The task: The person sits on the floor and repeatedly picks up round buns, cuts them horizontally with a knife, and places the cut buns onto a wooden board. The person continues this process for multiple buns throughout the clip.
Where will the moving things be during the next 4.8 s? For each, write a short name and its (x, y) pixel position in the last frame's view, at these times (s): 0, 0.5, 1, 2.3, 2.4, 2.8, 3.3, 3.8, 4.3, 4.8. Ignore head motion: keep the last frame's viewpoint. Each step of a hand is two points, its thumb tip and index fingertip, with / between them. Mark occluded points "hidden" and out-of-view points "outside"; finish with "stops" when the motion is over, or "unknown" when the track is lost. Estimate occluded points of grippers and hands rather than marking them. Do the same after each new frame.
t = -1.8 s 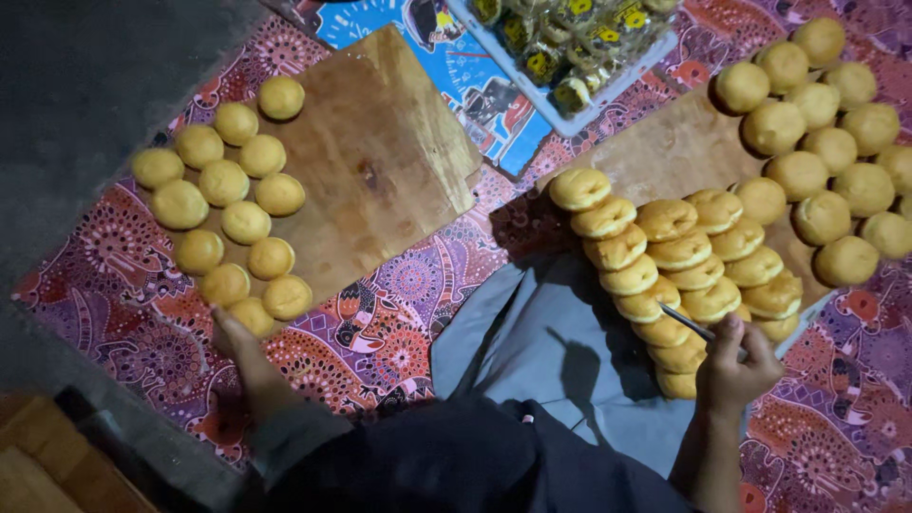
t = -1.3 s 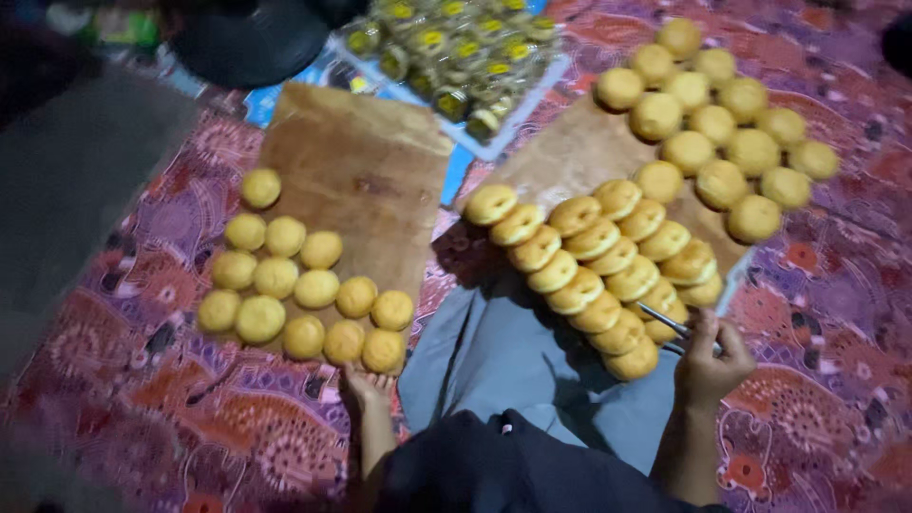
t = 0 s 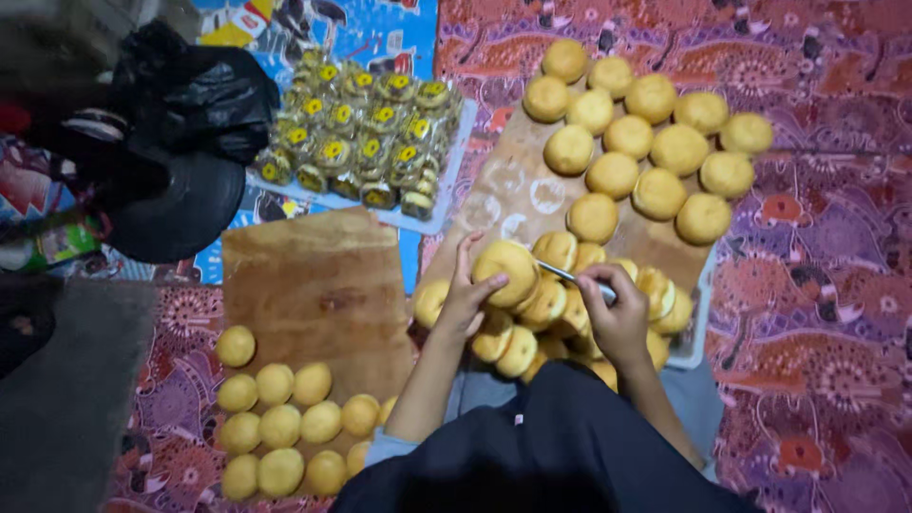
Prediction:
small metal knife: (577, 279) (534, 345) hidden (681, 317) (709, 320) (776, 359) (732, 349) (630, 376) (623, 391) hidden
round golden bun: (504, 272) (479, 344) (544, 427) (512, 265) (505, 265) stops
round golden bun: (593, 217) (593, 217) (593, 217) (593, 217) (593, 217) (599, 199) (660, 317) (575, 403) (584, 426) (611, 423)
left hand: (504, 281)/(483, 237) (474, 330)/(479, 298) (547, 389)/(548, 363) (512, 293)/(517, 233) (498, 293)/(508, 235) (570, 198)/(544, 192) (613, 295)/(608, 267) (536, 349)/(537, 320) (578, 363)/(580, 343) (591, 357)/(599, 348)
right hand: (583, 281)/(585, 279) (550, 349)/(558, 350) (575, 388)/(583, 397) (724, 300)/(710, 309) (749, 303)/(733, 316) (815, 346)/(793, 361) (742, 357)/(748, 345) (645, 376)/(645, 373) (632, 372)/(633, 383) (626, 367)/(627, 379)

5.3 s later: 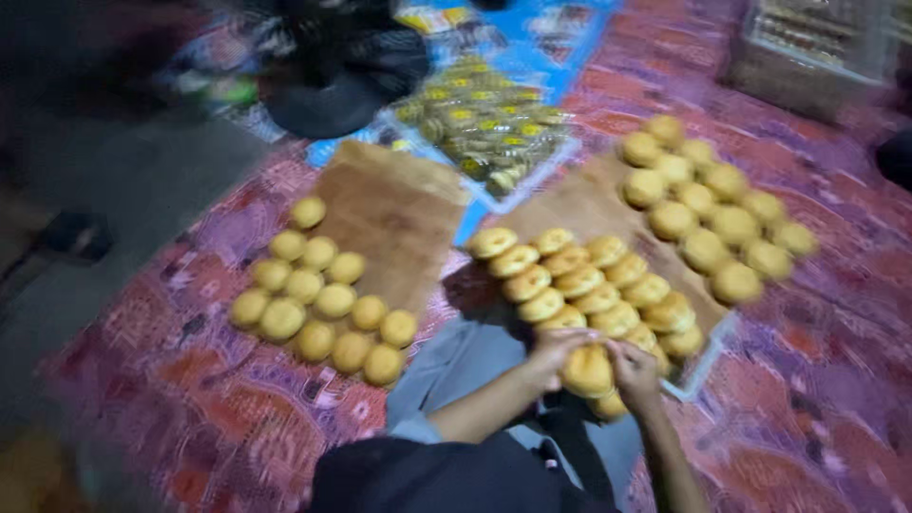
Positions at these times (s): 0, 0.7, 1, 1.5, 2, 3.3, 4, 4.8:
small metal knife: hidden (628, 326) (721, 378) (766, 416) (791, 476) (695, 400) hidden hidden
round golden bun: (587, 366) (564, 295) (534, 191) (537, 227) hidden (530, 223) stops
round golden bun: (644, 187) (644, 187) (644, 187) (644, 187) (644, 187) (619, 239) (595, 356) (609, 380)
left hand: (591, 336)/(595, 332) (573, 327)/(586, 276) (526, 223)/(534, 180) (516, 258)/(535, 217) (564, 251)/(580, 234) (607, 228)/(599, 213) (603, 350)/(609, 330) (614, 355)/(621, 354)
right hand: (610, 342)/(607, 346) (663, 319)/(655, 333) (763, 374)/(742, 380) (807, 416)/(785, 419) (837, 481)/(811, 487) (717, 395)/(708, 396) (618, 372)/(626, 386) (637, 375)/(631, 389)

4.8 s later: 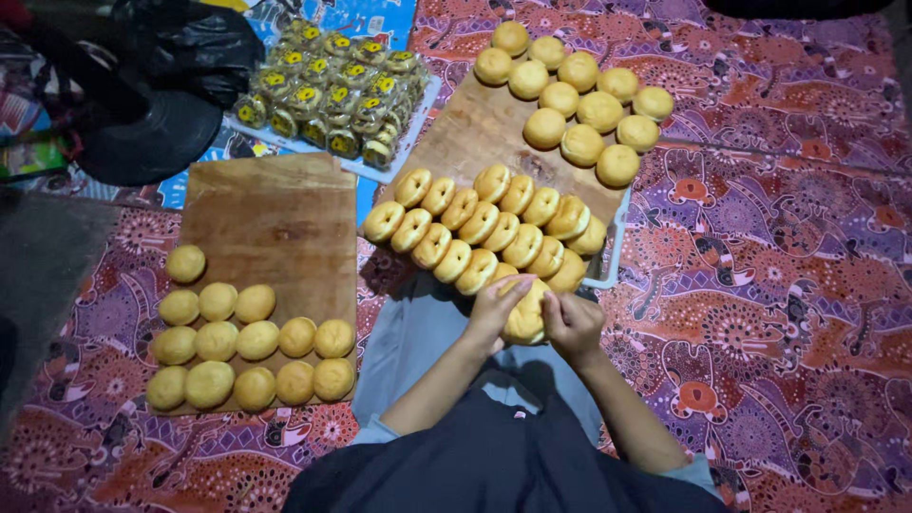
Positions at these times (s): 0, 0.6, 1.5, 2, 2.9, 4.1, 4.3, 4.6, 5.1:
small metal knife: hidden hidden (656, 277) (660, 293) hidden hidden hidden hidden (690, 245)
round golden bun: (523, 309) (521, 300) (471, 169) (481, 153) stops
round golden bun: (544, 128) (544, 128) (544, 128) (551, 108) (504, 283) (501, 270) (505, 264) (527, 224) (463, 140)
left hand: (527, 281)/(535, 277) (513, 278)/(519, 273) (459, 203)/(473, 166) (556, 125)/(538, 99) (508, 273)/(510, 258) (494, 246)/(498, 242) (504, 245)/(505, 237) (531, 266)/(525, 209) (446, 175)/(469, 144)
right hand: (548, 293)/(548, 307) (543, 272)/(547, 286) (688, 266)/(673, 279) (689, 282)/(677, 294) (526, 272)/(531, 280) (528, 238)/(528, 247) (529, 236)/(533, 248) (564, 221)/(563, 224) (723, 231)/(703, 249)

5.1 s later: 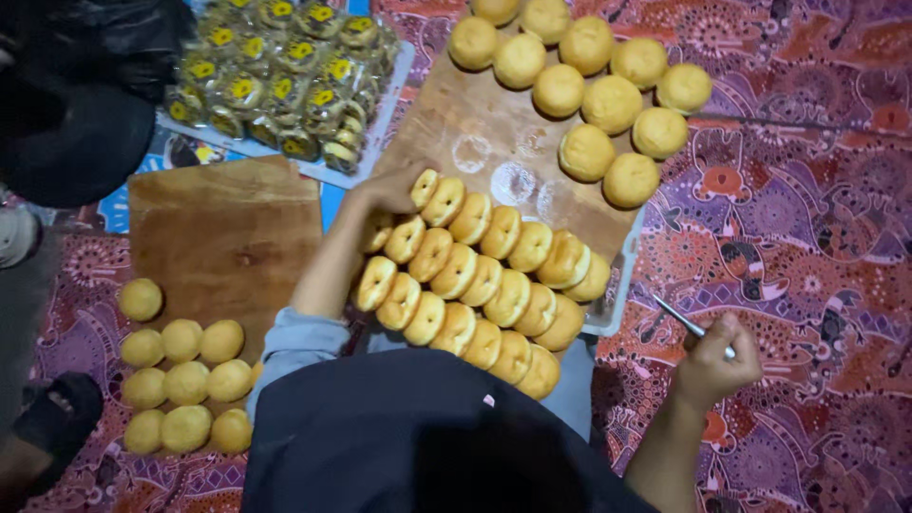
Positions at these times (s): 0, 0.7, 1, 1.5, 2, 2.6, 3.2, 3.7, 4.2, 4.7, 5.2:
small metal knife: (690, 325) (707, 382) (645, 363) (554, 403) hidden hidden hidden (658, 317) (712, 390) (694, 366) (568, 376)
round golden bun: (586, 152) (584, 143) (566, 285) (494, 401) (495, 434) (499, 415) (483, 364) (404, 168) (397, 166) stops
round golden bun: (630, 180) (630, 180) (630, 180) (630, 180) (630, 180) (630, 180) (630, 180) (630, 180) (630, 180) (671, 203) (522, 346)
left hand: (414, 208)/(440, 168) (592, 160)/(578, 119) (551, 286)/(542, 242) (485, 384)/(489, 339) (508, 378)/(520, 360) (500, 352)/(518, 347) (506, 376)/(496, 305) (412, 195)/(418, 142) (519, 148)/(511, 134) (672, 212)/(663, 177) (521, 333)/(526, 308)
right hand: (731, 315)/(706, 331) (748, 379)/(725, 382) (679, 355)/(665, 368) (578, 394)/(578, 394) (533, 402)/(537, 407) (510, 373)/(518, 378) (506, 323)/(512, 332) (701, 307)/(680, 315) (753, 389)/(726, 398) (725, 365)/(715, 365) (583, 366)/(586, 370)

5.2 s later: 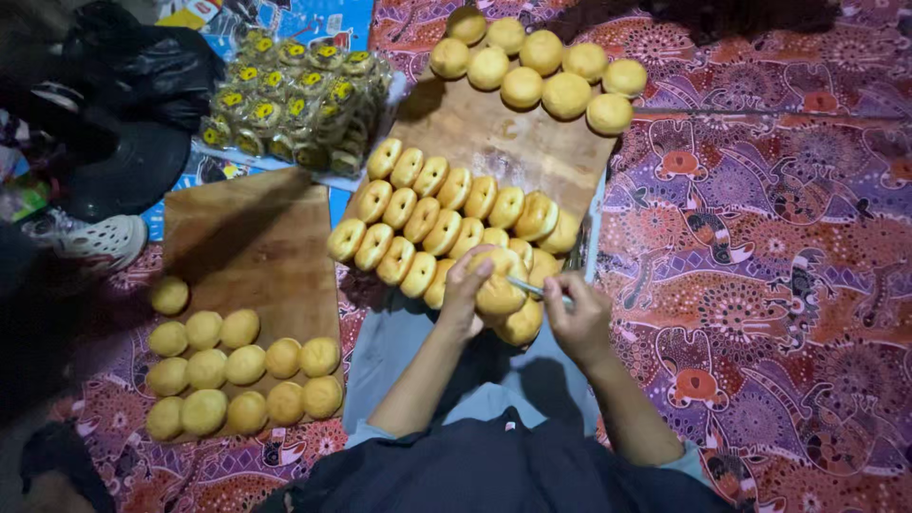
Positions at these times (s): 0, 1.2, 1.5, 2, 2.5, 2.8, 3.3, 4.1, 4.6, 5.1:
small metal knife: (536, 291) (662, 254) (689, 245) (735, 319) (648, 259) (579, 285) hidden hidden (687, 227) (666, 242)
round golden bun: (497, 281) (574, 251) (587, 185) (580, 188) stops
round golden bun: (608, 114) (608, 114) (608, 114) (618, 99) (595, 198) (526, 261) (522, 307) (558, 251) (563, 174) (553, 179)
round golden bun: (566, 95) (566, 95) (566, 95) (566, 95) (566, 95) (566, 95) (566, 95) (566, 95) (566, 95) (580, 111)
left hand: (494, 264)/(499, 248) (576, 288)/(572, 226) (582, 214)/(589, 161) (613, 108)/(597, 74) (583, 187)/(587, 175) (512, 249)/(514, 231) (520, 279)/(530, 267) (563, 246)/(563, 233) (548, 212)/(559, 163) (575, 127)/(563, 90)
right hand: (547, 279)/(551, 285) (597, 234)/(596, 238) (725, 236)/(708, 241) (769, 315)/(748, 325) (655, 264)/(656, 259) (589, 287)/(591, 287) (558, 294)/(563, 309) (585, 236)/(584, 246) (717, 212)/(705, 218) (684, 239)/(677, 242)

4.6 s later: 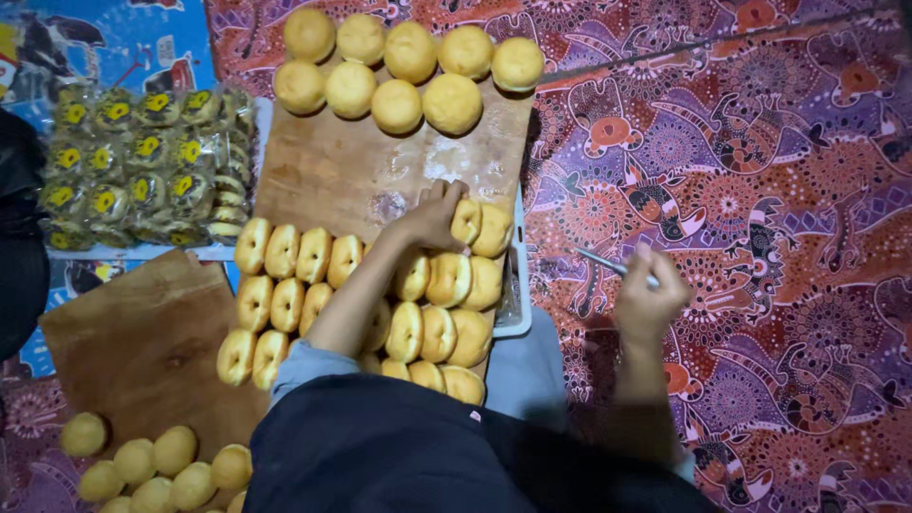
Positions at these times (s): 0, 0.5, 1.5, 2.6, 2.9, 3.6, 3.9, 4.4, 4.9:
small metal knife: (613, 266) (594, 282) (476, 454) (518, 334) (528, 305) (655, 310) (661, 317) (693, 343) (699, 351)
round golden bun: (452, 103) (474, 122) (406, 449) (434, 400) (427, 266) (416, 218) (420, 215) (423, 219) (429, 214)
left hand: (465, 255)/(466, 191) (474, 140)/(449, 99) (397, 439)/(401, 383) (443, 385)/(438, 341) (445, 294)/(440, 235) (414, 236)/(421, 189) (426, 243)/(416, 181) (430, 291)/(403, 239) (438, 233)/(418, 171)
right hand: (642, 248)/(631, 251) (612, 277)/(606, 280) (488, 449)/(493, 449) (452, 368)/(460, 376) (557, 291)/(554, 285) (693, 292)/(673, 310) (701, 300)/(679, 319) (736, 329)/(710, 348) (745, 338)/(720, 353)

